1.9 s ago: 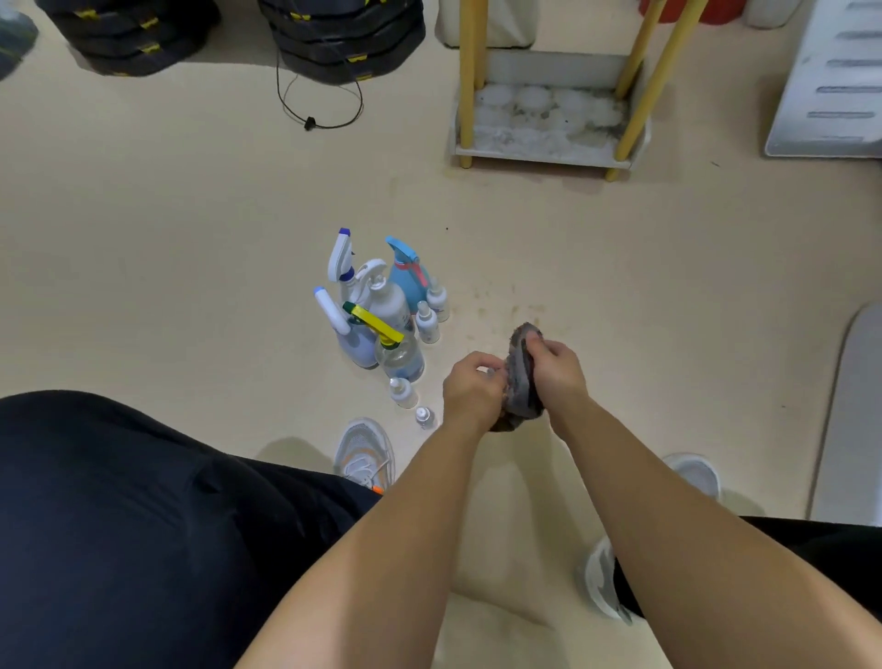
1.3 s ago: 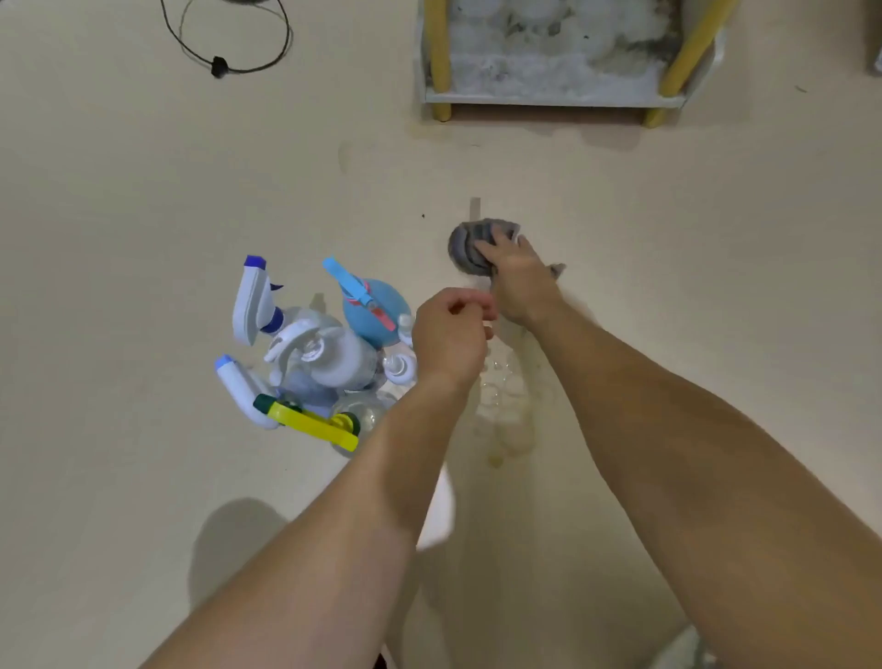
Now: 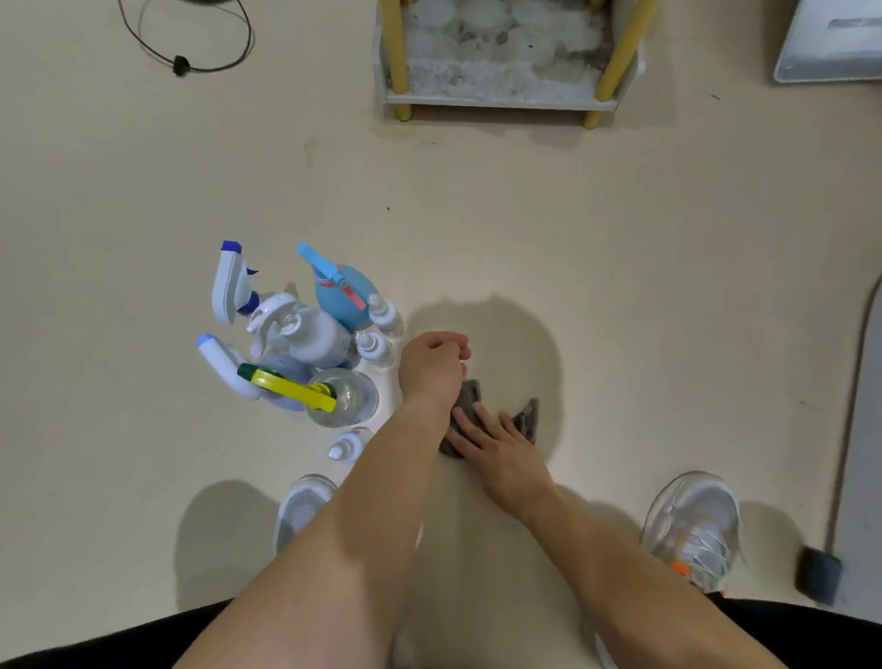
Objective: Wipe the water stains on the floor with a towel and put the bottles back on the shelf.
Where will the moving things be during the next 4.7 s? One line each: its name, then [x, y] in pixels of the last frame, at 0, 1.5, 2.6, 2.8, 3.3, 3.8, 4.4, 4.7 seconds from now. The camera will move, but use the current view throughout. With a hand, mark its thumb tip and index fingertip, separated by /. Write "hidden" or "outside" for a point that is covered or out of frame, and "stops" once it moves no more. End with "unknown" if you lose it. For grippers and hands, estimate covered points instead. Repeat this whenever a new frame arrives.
dark gray towel: [482, 418] [400, 491] [430, 370] [436, 345] [416, 326] [455, 328] [561, 114] outside
small white spray bottle: [349, 446] [351, 450] [391, 401] [413, 372] [406, 362] [424, 355] [488, 117] outside
small bottle with purple label: hidden [391, 481] [410, 340] [406, 324] [393, 329] [429, 312] [546, 37] outside
small white spray bottle: [373, 348] [373, 348] [373, 348] [373, 348] [373, 343] [398, 340] [460, 73] outside
small white spray bottle: [384, 314] [384, 314] [384, 314] [384, 314] [378, 309] [439, 289] hidden hidden
left hand: [447, 353]/[467, 343] [363, 471]/[339, 448] [411, 407]/[391, 415] [426, 368]/[404, 357] [418, 348]/[378, 328] [439, 352]/[407, 341] [512, 114]/[474, 113] outside
right hand: [482, 452]/[449, 425] [370, 523]/[384, 458] [408, 362]/[408, 354] [410, 347]/[401, 331] [395, 348]/[385, 337] [430, 336]/[430, 329] [514, 82]/[531, 92] outside

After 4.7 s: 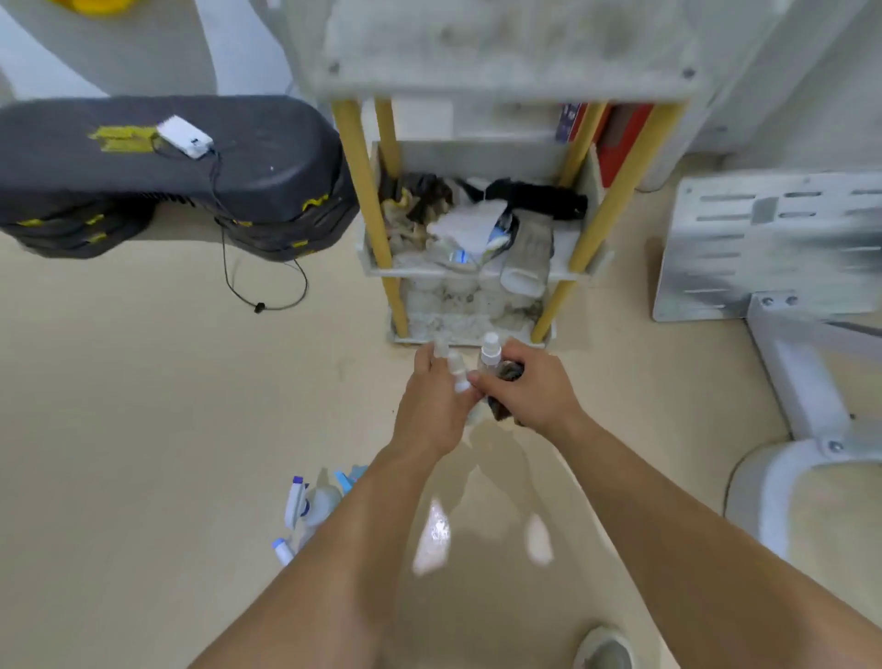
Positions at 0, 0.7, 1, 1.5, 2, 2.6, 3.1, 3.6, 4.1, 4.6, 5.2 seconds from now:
dark gray towel: [504, 390] outside outside outside outside outside outside outside outside outside [807, 25]
small white spray bottle: [462, 378] hidden outside outside outside outside outside outside outside outside outside
small bottle with purple label: [489, 356] hidden outside outside outside outside outside outside outside outside outside
small white spray bottle: [441, 352] outside outside outside outside outside outside outside outside outside outside
left hand: [480, 382]/[451, 375] outside outside outside outside outside outside outside outside outside outside/[582, 11]
right hand: [470, 374]/[488, 379] outside outside outside outside outside outside outside outside outside outside

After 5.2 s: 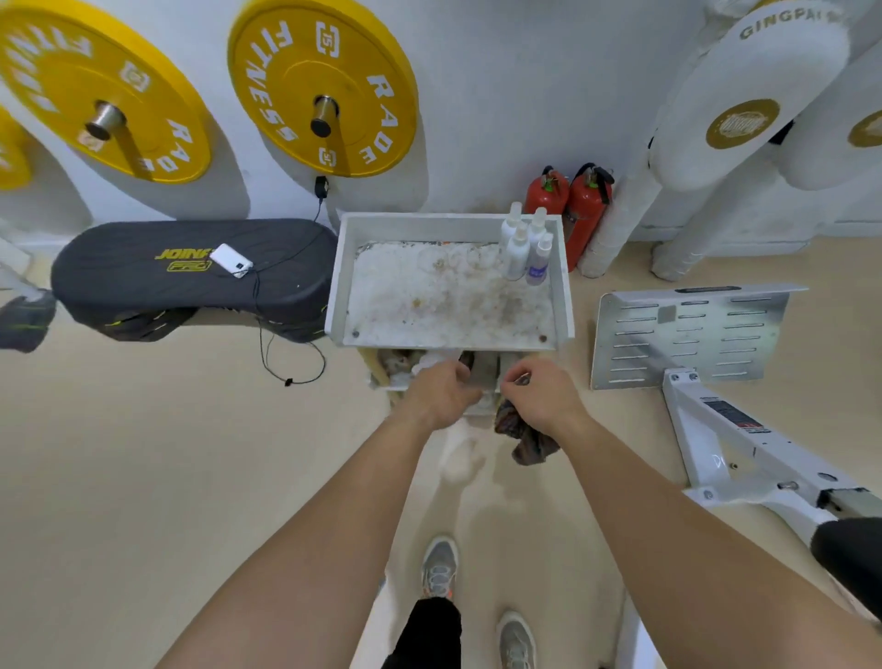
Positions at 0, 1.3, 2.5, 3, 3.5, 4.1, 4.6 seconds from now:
dark gray towel: [526, 435] [373, 623] [377, 600] [375, 600] [369, 605] [366, 644] outside
lavender trigger spray bottle: hidden [328, 590] [320, 590] [332, 594] [323, 585] [299, 621] outside
white spray bottle with dark blue nozzle: hidden [320, 568] [320, 568] [326, 562] [331, 554] [310, 576] [283, 598]
clear spray bottle with yellow trigger: hidden [353, 600] [362, 600] [359, 598] [353, 597] [345, 629] outside
all-white trigger spray bottle: hidden [345, 575] [345, 575] [347, 574] [345, 574] [336, 598] [362, 619]
left hand: [481, 390]/[466, 378] [331, 582]/[325, 584] [319, 572]/[320, 544] [327, 577]/[334, 540] [333, 563]/[329, 543] [306, 593]/[302, 572] [274, 646]/[269, 612]
right hand: [505, 383]/[502, 385] [345, 617]/[351, 598] [355, 599]/[330, 563] [356, 592]/[346, 579] [351, 595]/[342, 581] [348, 627]/[337, 611] outside/[365, 648]

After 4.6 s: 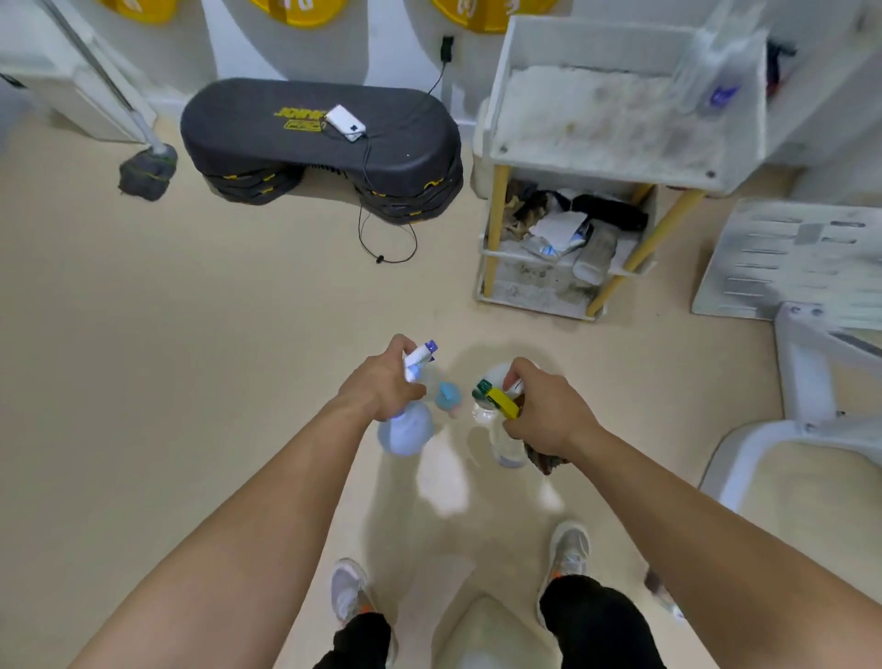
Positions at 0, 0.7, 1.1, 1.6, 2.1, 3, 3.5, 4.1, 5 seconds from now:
dark gray towel: [544, 457] [768, 90] [705, 16] [674, 7] [661, 30] [665, 63] [569, 267] [484, 419] [479, 384]
lavender trigger spray bottle: [405, 421] [527, 160] [543, 110] [543, 123] [551, 122] [553, 96] stops
white spray bottle with dark blue nozzle: [419, 361] [564, 7] outside [572, 34] [549, 50] stops
clear spray bottle with yellow trigger: [506, 428] [644, 165] [623, 101] [602, 98] [603, 101] [611, 83] stops
all-white trigger spray bottle: [499, 382] [705, 45] outside [627, 4] outside stops
blue spray bottle with pink trigger: [448, 396] [448, 396] [448, 396] [448, 396] [448, 396] [448, 396] [448, 396] [448, 396] [449, 363]
left hand: [416, 387]/[413, 361] [586, 8]/outside outside outside [599, 8]/outside [566, 15]/outside [470, 226]/[450, 218] [429, 400]/[426, 386] [455, 353]/[452, 343]
right hand: [514, 424]/[510, 392] [705, 43]/outside outside outside outside [651, 8]/outside [540, 224]/[550, 199] [462, 394]/[465, 380] [445, 346]/[441, 344]

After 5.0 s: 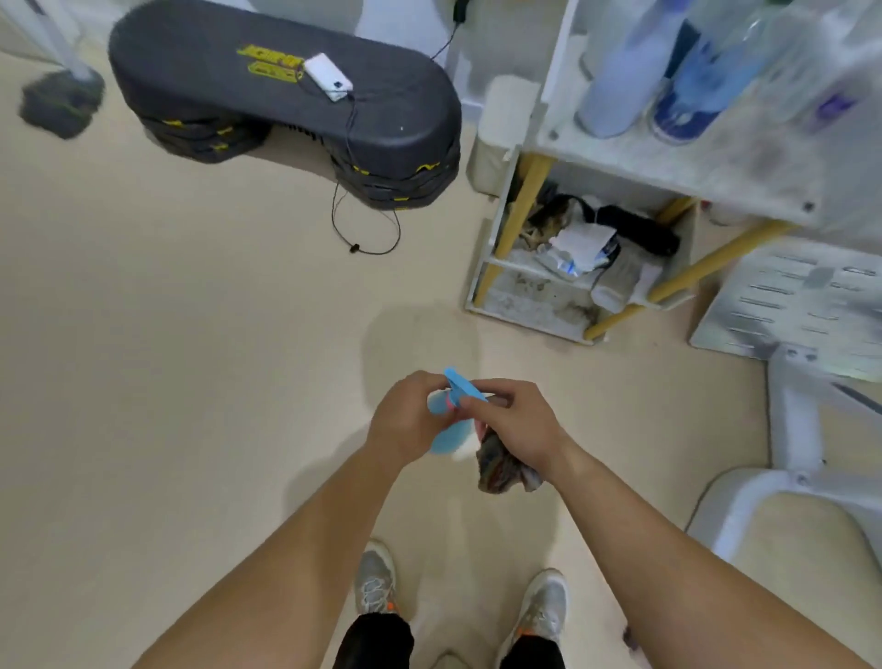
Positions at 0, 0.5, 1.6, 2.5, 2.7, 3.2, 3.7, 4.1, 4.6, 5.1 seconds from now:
dark gray towel: [504, 462] outside [808, 203] outside [712, 2] outside outside outside outside outside
white spray bottle with dark blue nozzle: [609, 34] [609, 34] [609, 34] [609, 34] [609, 34] [609, 34] [609, 34] [621, 27] outside outside
blue spray bottle with pink trigger: [452, 411] [663, 269] [819, 90] outside stops
left hand: [467, 406]/[462, 388] [738, 217]/[739, 192] [866, 60]/[847, 31] outside outside outside outside outside outside outside
right hand: [459, 401]/[452, 395] [793, 258]/[808, 200] [813, 129]/[818, 132] outside outside outside outside outside outside outside

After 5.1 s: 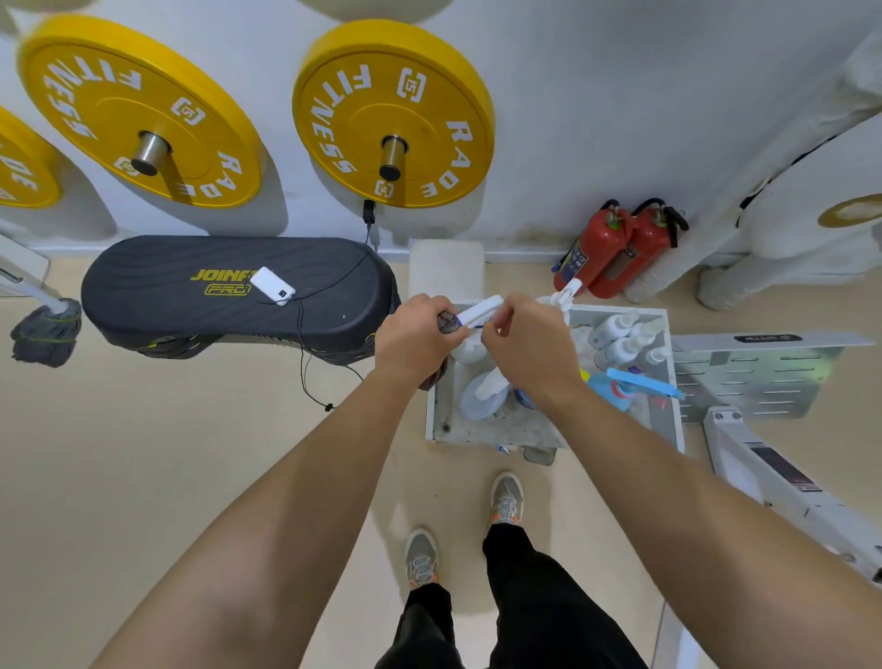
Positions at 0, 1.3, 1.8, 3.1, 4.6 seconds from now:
dark gray towel: [438, 352] [420, 353] [427, 354] [453, 335] [471, 399]
clear spray bottle with yellow trigger: [529, 396] [529, 396] [529, 396] [529, 396] [545, 376]
all-white trigger spray bottle: [561, 301] [561, 301] [561, 301] [550, 317] [540, 316]
left hand: [468, 326]/[452, 321] [453, 326]/[447, 322] [453, 323]/[446, 320] [469, 309]/[469, 302] [485, 368]/[479, 361]
right hand: [496, 323]/[501, 327] [513, 377]/[484, 348] [511, 377]/[481, 364] [573, 300]/[559, 298] [561, 371]/[556, 361]

